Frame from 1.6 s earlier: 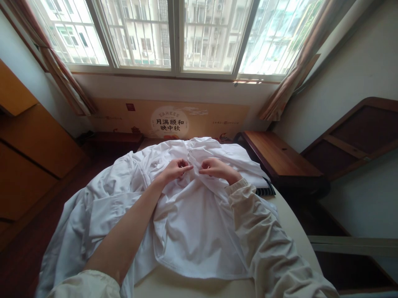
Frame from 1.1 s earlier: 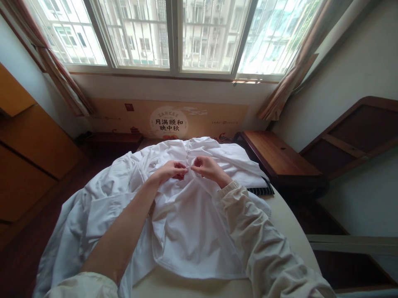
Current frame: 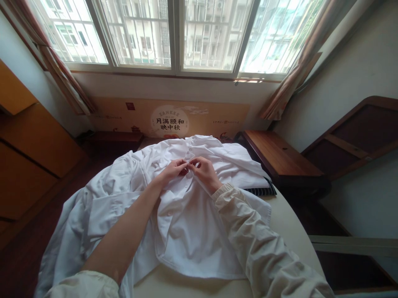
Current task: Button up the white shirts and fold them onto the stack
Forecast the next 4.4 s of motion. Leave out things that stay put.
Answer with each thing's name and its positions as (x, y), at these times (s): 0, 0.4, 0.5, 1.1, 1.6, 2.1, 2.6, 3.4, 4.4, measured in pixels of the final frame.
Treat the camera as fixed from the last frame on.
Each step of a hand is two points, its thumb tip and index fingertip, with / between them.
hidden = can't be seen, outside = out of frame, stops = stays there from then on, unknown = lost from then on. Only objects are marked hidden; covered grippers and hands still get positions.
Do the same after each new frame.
left hand: (191, 164)/(189, 167) (191, 170)/(191, 167) (192, 170)/(191, 167) (192, 169)/(191, 167) (192, 168)/(190, 166) (193, 167)/(191, 167) (192, 165)/(186, 163) (191, 166)/(185, 163) (187, 160)/(183, 157)
right hand: (188, 165)/(188, 165) (192, 166)/(189, 165) (193, 166)/(190, 165) (193, 169)/(191, 166) (193, 167)/(191, 165) (191, 167)/(193, 165) (191, 165)/(190, 168) (192, 165)/(191, 165) (192, 168)/(195, 172)

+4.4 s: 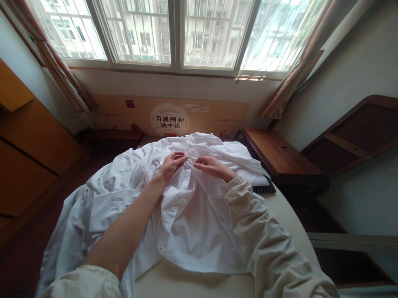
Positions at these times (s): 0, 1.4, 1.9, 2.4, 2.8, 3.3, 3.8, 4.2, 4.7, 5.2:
white button-up shirt: (197, 195) (200, 188) stops
left hand: (189, 157)/(184, 155) (188, 154)/(183, 156) (188, 162)/(187, 161) (192, 166)/(185, 170) (189, 159)/(186, 165) (190, 154)/(187, 162) (192, 162)/(189, 164) (192, 160)/(187, 165) (191, 158)/(189, 161) (190, 159)/(190, 159)
right hand: (194, 166)/(196, 169) (196, 153)/(197, 160) (194, 157)/(198, 160) (198, 152)/(203, 160) (186, 162)/(190, 164) (188, 163)/(186, 164) (192, 160)/(192, 161) (192, 160)/(193, 160) (192, 161)/(186, 161) (193, 160)/(189, 161)

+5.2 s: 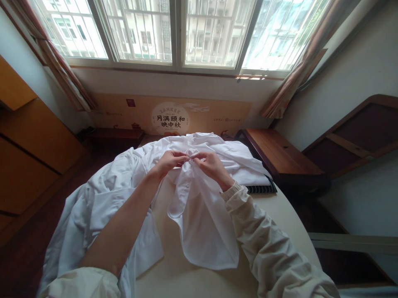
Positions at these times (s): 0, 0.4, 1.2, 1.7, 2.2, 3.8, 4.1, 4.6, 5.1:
white button-up shirt: (199, 189) (200, 189) (199, 188) (199, 188) (199, 185) (196, 174) stops
left hand: (191, 158)/(190, 158) (192, 159)/(191, 158) (193, 159)/(192, 160) (192, 157)/(193, 159) (187, 149)/(186, 150) (194, 153)/(186, 157) (195, 154)/(191, 157) (195, 152)/(190, 158) (195, 147)/(193, 154)
right hand: (194, 160)/(189, 160) (190, 160)/(189, 160) (193, 161)/(193, 162) (191, 158)/(193, 161) (197, 168)/(204, 170) (194, 150)/(195, 149) (194, 151)/(193, 149) (194, 153)/(193, 152) (195, 153)/(195, 153)

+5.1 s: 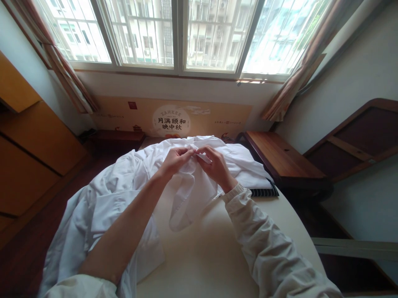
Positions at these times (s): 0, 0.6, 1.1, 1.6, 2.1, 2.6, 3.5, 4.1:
left hand: (197, 150)/(195, 157) (197, 151)/(193, 157) (197, 153)/(195, 157) (196, 151)/(191, 151) (198, 156)/(196, 154) (193, 155)/(193, 156) (156, 150)/(155, 146) (151, 148)/(148, 140)
right hand: (196, 156)/(196, 156) (196, 153)/(198, 153) (197, 155)/(196, 155) (198, 154)/(197, 154) (198, 156)/(197, 156) (198, 159)/(198, 164) (229, 151)/(229, 146) (235, 148)/(236, 138)

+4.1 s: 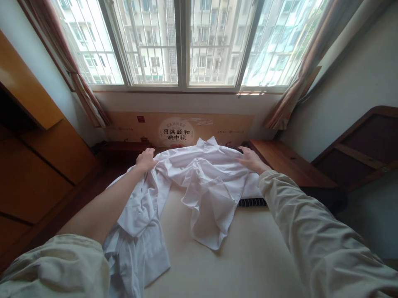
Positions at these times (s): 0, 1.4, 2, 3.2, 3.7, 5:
white button-up shirt: (204, 180) (205, 189) (205, 190) (199, 197) (202, 202) (201, 205)
left hand: (158, 159)/(156, 151) (174, 222)/(172, 222) (175, 213)/(168, 214) (146, 225)/(133, 226) (159, 170)/(145, 175) (156, 166)/(153, 161)
right hand: (236, 158)/(238, 148) (232, 234)/(220, 228) (223, 230)/(220, 221) (243, 196)/(241, 197) (255, 166)/(263, 170) (241, 161)/(240, 154)

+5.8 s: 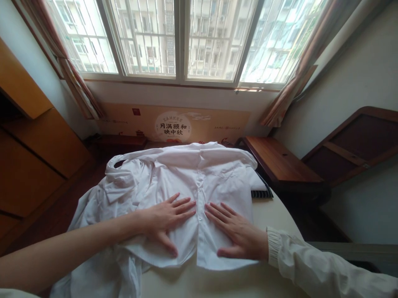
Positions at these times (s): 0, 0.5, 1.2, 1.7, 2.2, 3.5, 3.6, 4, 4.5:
white button-up shirt: (198, 196) (198, 198) (201, 188) (208, 206) (208, 207) (204, 202) stops
left hand: (175, 256)/(199, 213) (185, 233)/(183, 234) (188, 210)/(183, 213) (184, 219)/(192, 201) (177, 231)/(180, 212) (176, 154)/(172, 152) (175, 155)/(172, 152) (174, 144)/(168, 145) (176, 149)/(168, 150)
right hand: (220, 256)/(205, 213) (232, 224)/(238, 224) (247, 196)/(248, 195) (256, 222)/(262, 221) (227, 160)/(228, 156) (219, 151)/(220, 150) (221, 147)/(220, 146) (219, 143)/(219, 139) (208, 152)/(207, 144)

